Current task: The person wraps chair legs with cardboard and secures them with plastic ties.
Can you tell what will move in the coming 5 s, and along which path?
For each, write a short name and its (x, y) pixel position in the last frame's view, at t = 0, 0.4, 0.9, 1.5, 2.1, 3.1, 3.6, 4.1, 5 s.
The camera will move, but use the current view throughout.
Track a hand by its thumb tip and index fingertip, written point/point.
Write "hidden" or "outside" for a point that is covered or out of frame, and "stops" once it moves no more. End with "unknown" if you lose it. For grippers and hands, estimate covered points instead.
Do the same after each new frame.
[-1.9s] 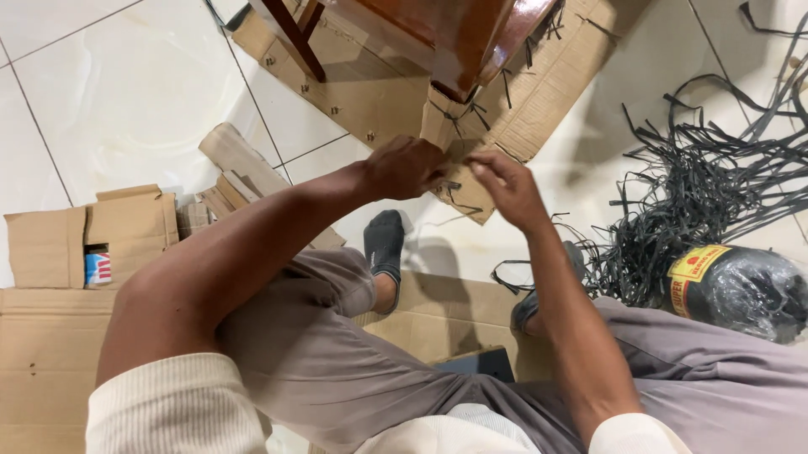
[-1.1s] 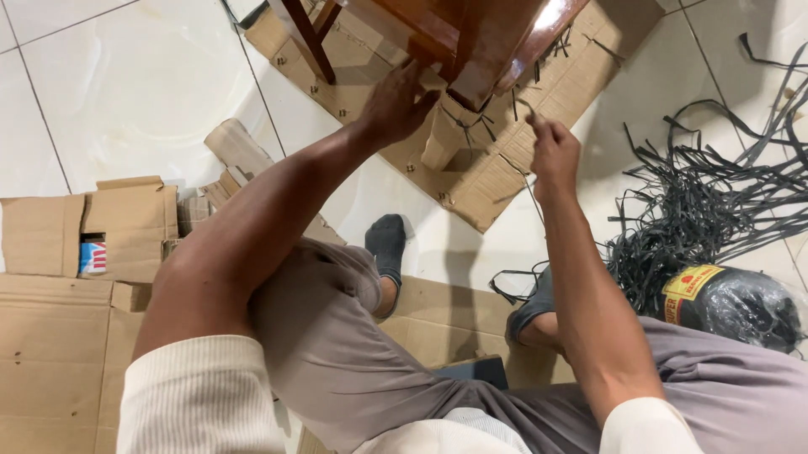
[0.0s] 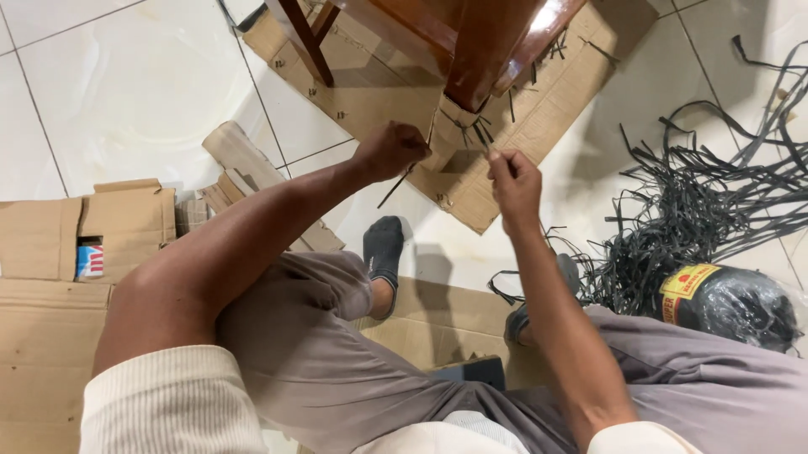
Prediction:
black plastic tie: (436, 120) (454, 163) (456, 161) (450, 156) (447, 158) (450, 156) (451, 156) (451, 154) (453, 148)
left hand: (428, 153)/(419, 153) (448, 162)/(445, 160) (454, 161)/(448, 161) (451, 166)/(449, 160) (447, 170)/(441, 159) (437, 157)/(441, 153) (442, 163)/(438, 160) (440, 159)/(452, 147) (426, 151)/(428, 151)
right hand: (494, 152)/(490, 162) (468, 170)/(461, 175) (453, 176)/(446, 181) (463, 170)/(461, 169) (460, 175)/(460, 166) (455, 165)/(456, 162) (457, 169)/(454, 161) (452, 172)/(452, 166) (475, 151)/(482, 151)

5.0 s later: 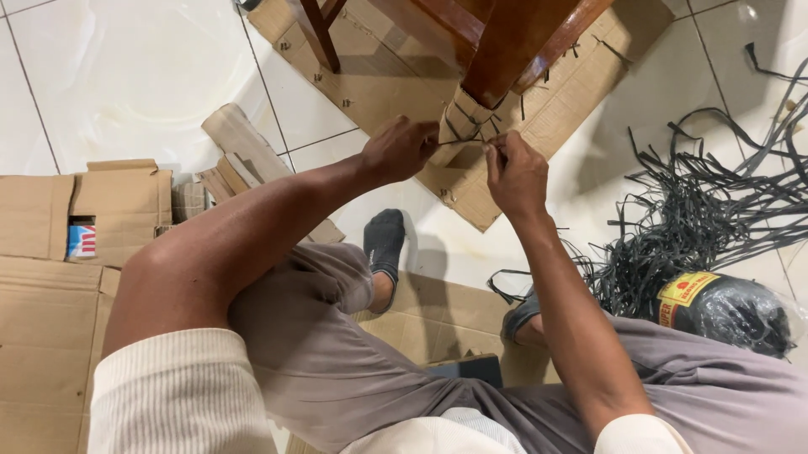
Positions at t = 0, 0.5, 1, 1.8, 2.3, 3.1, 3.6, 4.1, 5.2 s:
left hand: (436, 143)/(438, 142) (443, 120)/(437, 129) (438, 126)/(450, 123) (460, 160)/(467, 157) (465, 144)/(460, 142) (465, 148)/(462, 147) (454, 153)/(462, 144) (458, 146)/(462, 142) (464, 136)/(464, 130)
right hand: (487, 145)/(493, 145) (499, 145)/(505, 146) (490, 153)/(491, 151) (473, 163)/(468, 152) (466, 164)/(463, 160) (474, 161)/(473, 156) (469, 165)/(463, 156) (469, 164)/(465, 162) (463, 166)/(470, 175)

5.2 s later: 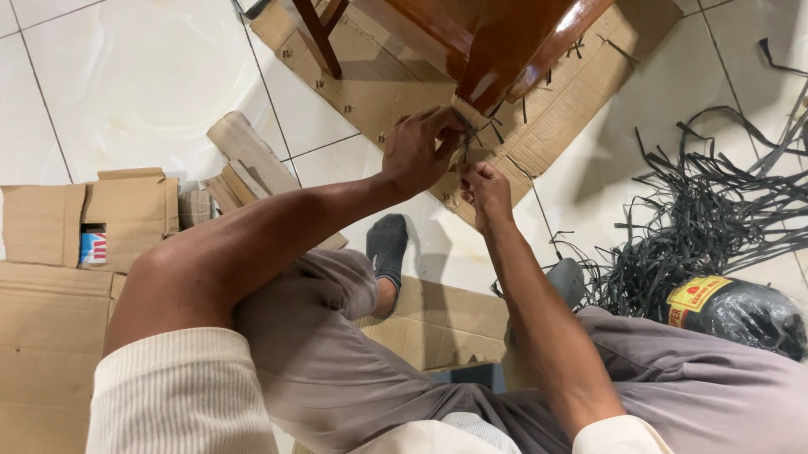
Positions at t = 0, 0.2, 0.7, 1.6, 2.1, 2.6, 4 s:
black plastic tie: hidden hidden hidden hidden (583, 268) (630, 221) (550, 162)
left hand: (456, 135)/(456, 129) (462, 135)/(458, 130) (435, 160)/(426, 162) (548, 264)/(552, 252) (522, 274)/(516, 266) (562, 240)/(557, 229) (526, 192)/(527, 198)
right hand: (460, 165)/(467, 174) (462, 177)/(465, 183) (491, 229)/(492, 235) (538, 252)/(539, 252) (591, 269)/(589, 262) (648, 207)/(637, 203) (574, 141)/(576, 149)

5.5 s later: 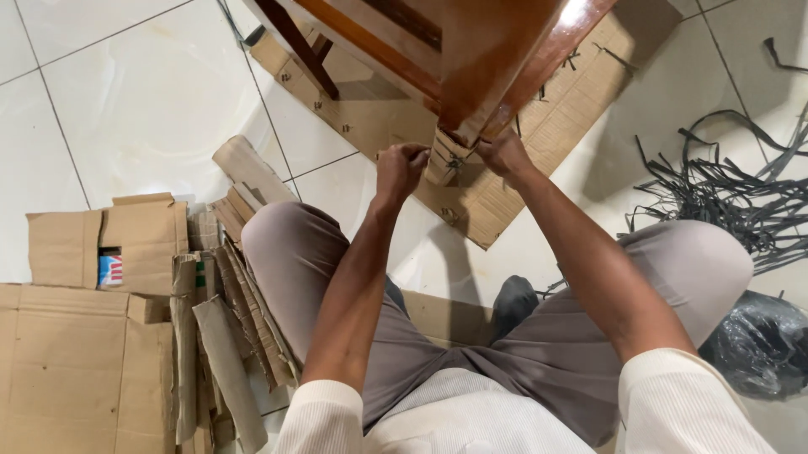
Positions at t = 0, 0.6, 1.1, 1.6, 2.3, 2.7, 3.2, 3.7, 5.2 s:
black plastic tie: (442, 146) (458, 158) (455, 183) (455, 189) (466, 185) (461, 184) (458, 177) stops
left hand: (430, 150)/(430, 146) (435, 170)/(433, 174) (448, 180)/(445, 183) (451, 185)/(447, 192) (460, 188)/(462, 189) (461, 186)/(462, 187) (460, 197)/(459, 192) (451, 193)/(453, 186) (452, 188)/(450, 178)
right hand: (466, 137)/(468, 130) (486, 164)/(484, 172) (459, 194)/(458, 194) (457, 202)/(453, 205) (470, 193)/(469, 200) (471, 199)/(469, 195) (458, 182)/(462, 181) (463, 190)/(456, 177) (461, 189)/(458, 182)

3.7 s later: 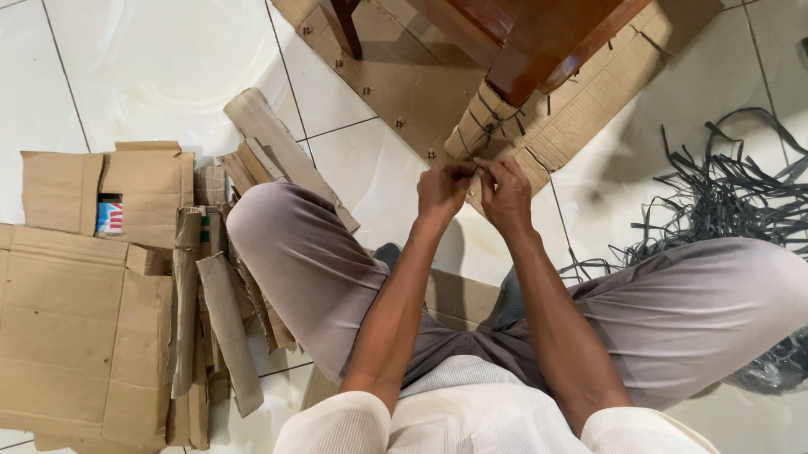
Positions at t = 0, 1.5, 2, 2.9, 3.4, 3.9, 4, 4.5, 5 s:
left hand: (469, 175)/(471, 168) (470, 170)/(468, 160) (463, 164)/(463, 163) (448, 157)/(448, 158) (444, 156)/(443, 159) (455, 156)/(452, 158) (458, 156)/(453, 158) (468, 163)/(465, 164) (465, 155)/(468, 153)
right hand: (484, 172)/(478, 159) (480, 172)/(478, 164) (491, 165)/(497, 164) (494, 166)/(498, 165) (480, 177)/(482, 179) (484, 175)/(484, 171) (485, 174)/(485, 167) (482, 169)/(477, 160) (482, 164)/(480, 159)

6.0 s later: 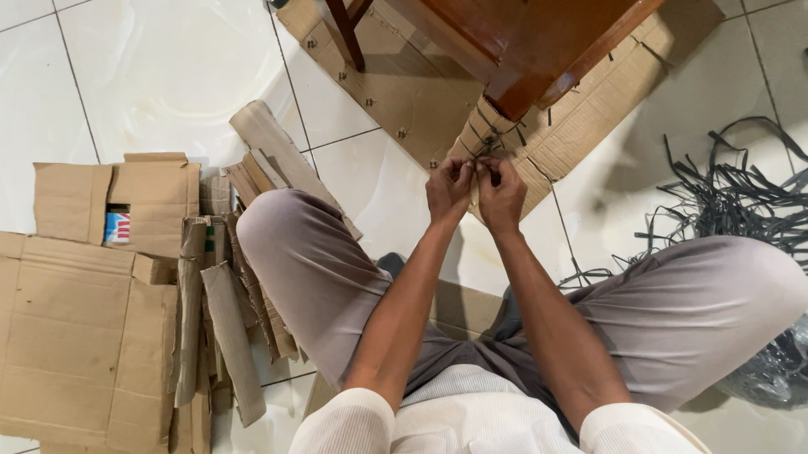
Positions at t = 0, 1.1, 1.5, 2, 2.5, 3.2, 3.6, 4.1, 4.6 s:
left hand: (469, 161)/(468, 164) (469, 162)/(468, 155) (470, 158)/(471, 156) (469, 157)/(468, 153) (463, 154)/(460, 151) (472, 156)/(460, 163) (492, 205)/(481, 208) (515, 247)/(507, 244) (513, 242)/(506, 239)
right hand: (480, 164)/(482, 162) (479, 164)/(478, 163) (480, 163)/(479, 161) (481, 165)/(482, 164) (488, 166)/(490, 169) (479, 188)/(481, 188) (516, 209)/(518, 212) (592, 233)/(595, 233) (603, 244)/(607, 237)

